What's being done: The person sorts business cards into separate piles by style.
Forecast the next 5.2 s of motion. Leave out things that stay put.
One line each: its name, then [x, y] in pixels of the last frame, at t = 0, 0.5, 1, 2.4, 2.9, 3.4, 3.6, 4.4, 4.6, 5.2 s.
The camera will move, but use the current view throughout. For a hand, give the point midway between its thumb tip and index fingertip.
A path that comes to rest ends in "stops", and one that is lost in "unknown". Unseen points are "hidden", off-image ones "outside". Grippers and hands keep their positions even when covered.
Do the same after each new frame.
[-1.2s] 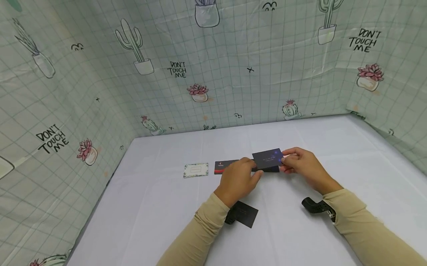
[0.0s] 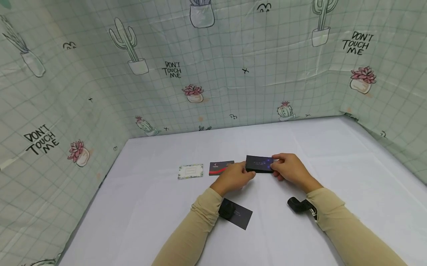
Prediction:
dark purple business card: [260, 163] [259, 162] [257, 164] [249, 163] stops
dark purple business card: [238, 214] [238, 214] [238, 214] [237, 211] [240, 204] [241, 203] [242, 202] [243, 176] [245, 179] [249, 187]
left hand: [253, 169] [252, 172] [251, 169] [236, 207] [238, 201] [238, 196] [237, 196] [236, 176] [238, 177] [243, 183]
right hand: [272, 161] [272, 160] [272, 160] [247, 181] [245, 201] [247, 197] [247, 194] [253, 179] [251, 177] [249, 173]

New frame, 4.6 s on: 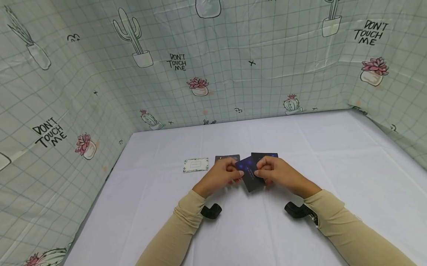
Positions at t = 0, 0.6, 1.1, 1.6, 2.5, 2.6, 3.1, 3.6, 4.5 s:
dark purple business card: [251, 174] [255, 182] [256, 171] [256, 166] [261, 156] [262, 156] [265, 157] stops
left hand: [243, 172] [248, 177] [251, 179] [248, 170] [249, 153] [250, 153] [252, 155] stops
right hand: [257, 172] [254, 168] [262, 160] [267, 158] [275, 153] [276, 153] [278, 153] stops

